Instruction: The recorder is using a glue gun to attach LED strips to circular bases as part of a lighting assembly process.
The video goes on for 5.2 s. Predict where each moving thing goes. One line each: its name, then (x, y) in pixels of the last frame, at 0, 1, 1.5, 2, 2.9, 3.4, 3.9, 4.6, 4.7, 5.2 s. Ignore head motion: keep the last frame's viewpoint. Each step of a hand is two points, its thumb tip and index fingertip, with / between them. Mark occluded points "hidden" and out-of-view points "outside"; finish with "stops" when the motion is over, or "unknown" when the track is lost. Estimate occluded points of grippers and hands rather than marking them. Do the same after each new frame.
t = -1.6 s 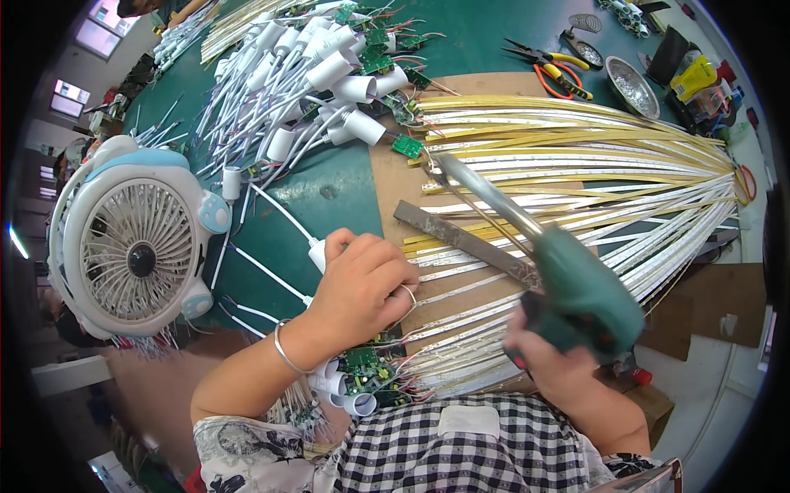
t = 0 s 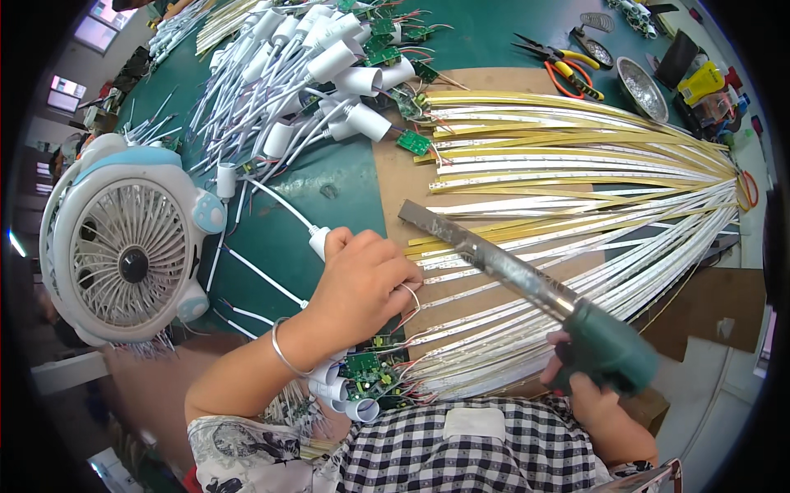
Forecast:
green soldering gun: (595, 335) (543, 342) (575, 337) (575, 337) (568, 337) (546, 343) (575, 338) (589, 332) (592, 329) (593, 321)
white lamp base with cord and circuit board: (321, 243) (322, 242) (322, 242) (323, 238) (327, 243) (329, 245) (327, 245) (327, 284) (327, 293) (316, 294)
left hand: (409, 286)/(410, 283) (408, 287)/(416, 281) (408, 285)/(412, 281) (405, 294)/(413, 284) (410, 285)/(414, 282) (410, 287)/(418, 279) (410, 287)/(416, 281) (353, 289)/(339, 268) (347, 283)/(334, 272) (427, 128)/(435, 123)
right hand: (566, 371)/(554, 332) (524, 385)/(519, 362) (549, 382)/(551, 333) (550, 382)/(553, 332) (544, 380)/(546, 336) (526, 385)/(524, 360) (544, 380)/(544, 338) (566, 371)/(568, 327) (568, 368)/(569, 328) (572, 361)/(574, 318)

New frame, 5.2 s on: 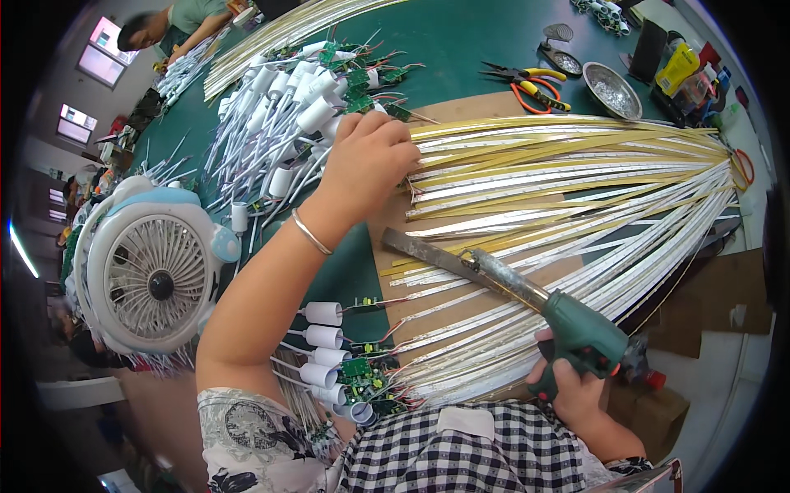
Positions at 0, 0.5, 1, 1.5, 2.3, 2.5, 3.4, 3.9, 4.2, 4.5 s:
green soldering gun: (573, 323) (570, 320) (572, 317) (558, 333) (532, 335) (531, 333) (529, 333) (539, 330) (536, 335) (532, 337)
white lamp base with cord and circuit board: (344, 127) (344, 126) (337, 177) (354, 236) stops
white lamp base with cord and circuit board: (316, 115) (316, 115) (324, 134) (368, 200) stops
left hand: (406, 163)/(412, 158) (391, 182)/(397, 178) (373, 255)/(377, 250) (395, 302)/(401, 291) stops
right hand: (553, 363)/(555, 322) (550, 360)/(553, 319) (549, 362)/(552, 320) (537, 373)/(539, 326) (518, 373)/(517, 338) (519, 371)/(514, 344) (514, 372)/(514, 340) (520, 369)/(518, 338) (521, 375)/(520, 341) (517, 378)/(516, 348)

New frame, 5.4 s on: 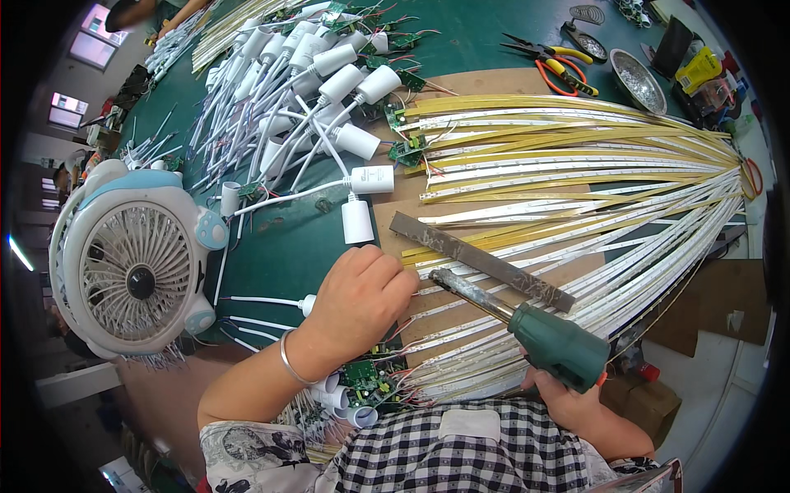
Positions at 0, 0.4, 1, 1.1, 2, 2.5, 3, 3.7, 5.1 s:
green soldering gun: (544, 335) (544, 335) (539, 337) (548, 334) (557, 333) (562, 333) (561, 332) (569, 322) (590, 319)
right hand: (525, 380)/(527, 352) (526, 380)/(526, 352) (522, 379)/(522, 352) (529, 377)/(528, 346) (535, 373)/(534, 338) (540, 375)/(539, 334) (539, 374)/(540, 334) (549, 369)/(548, 327) (568, 364)/(569, 317)

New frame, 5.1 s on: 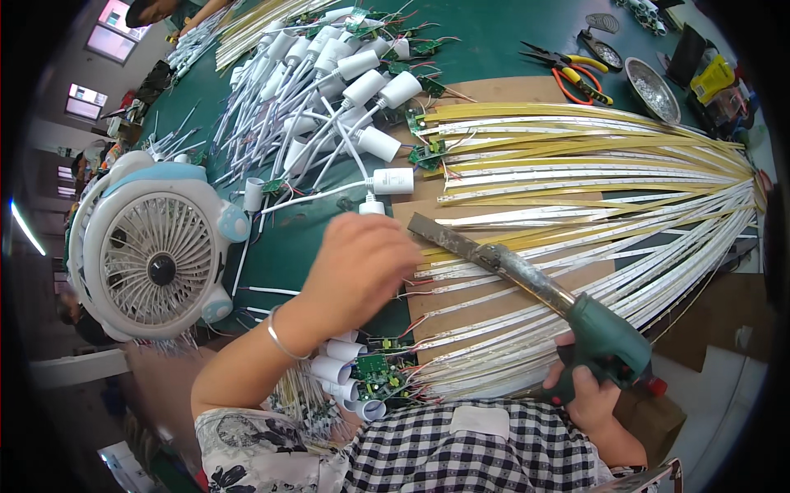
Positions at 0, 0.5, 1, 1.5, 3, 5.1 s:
green soldering gun: (599, 325) (591, 329) (566, 349) (557, 345) (582, 341) (606, 320)
white lamp base with cord and circuit board: (372, 211) (374, 218) (372, 218) (373, 220) (372, 221) (334, 295)
left hand: (401, 274)/(414, 260) (418, 291)/(424, 284) (420, 283)/(425, 277) (417, 297)/(430, 280) (420, 293)/(429, 282) (398, 190)/(388, 182)
right hand: (575, 369)/(578, 323) (565, 372)/(568, 328) (538, 386)/(536, 359) (534, 387)/(533, 359) (554, 381)/(557, 339) (580, 367)/(586, 320)

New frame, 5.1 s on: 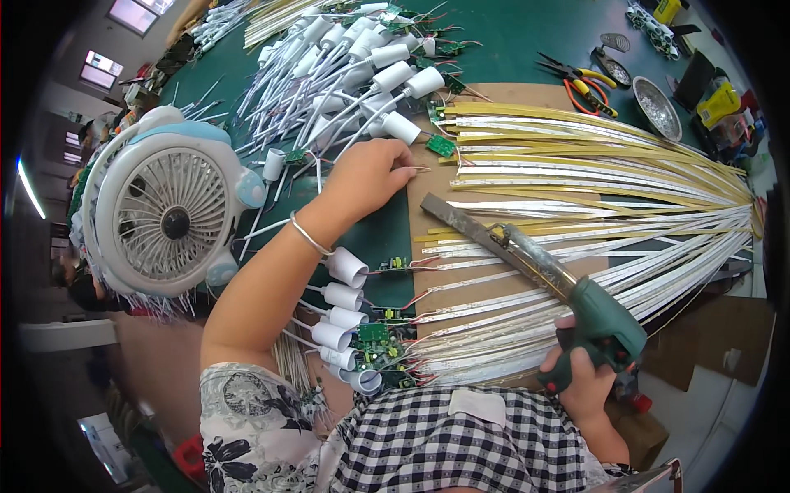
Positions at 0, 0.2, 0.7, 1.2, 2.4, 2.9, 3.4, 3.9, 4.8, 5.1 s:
green soldering gun: (597, 311) (598, 314) (582, 343) (576, 338) (557, 335) (550, 331) stops
white lamp base with cord and circuit board: hidden hidden (363, 237) (363, 222) stops
left hand: (412, 175)/(403, 167) (416, 206)/(412, 197) (430, 284)/(440, 274) (420, 279)/(430, 269) (433, 260)/(437, 254) stops
right hand: (571, 353)/(578, 310) (571, 357)/(577, 316) (558, 380)/(561, 337) (552, 373)/(560, 328) (530, 374)/(534, 347) stops

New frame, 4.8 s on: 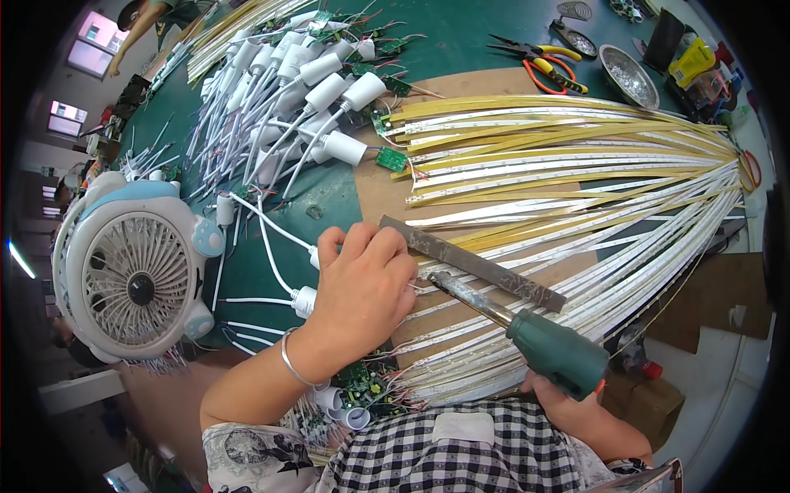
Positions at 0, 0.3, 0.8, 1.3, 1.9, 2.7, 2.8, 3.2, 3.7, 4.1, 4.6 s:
green soldering gun: (544, 341) (540, 340) (541, 339) (617, 294) (703, 115) (575, 346) (569, 343) (554, 340) (548, 339) (607, 323) (552, 337)
right hand: (522, 384)/(524, 357) (520, 384)/(521, 354) (520, 382)/(520, 355) (595, 337)/(599, 293) (690, 137)/(688, 131) (551, 390)/(553, 339) (546, 388)/(547, 338) (532, 381)/(529, 361) (527, 380)/(526, 356) (583, 370)/(584, 322) (535, 379)/(534, 348)

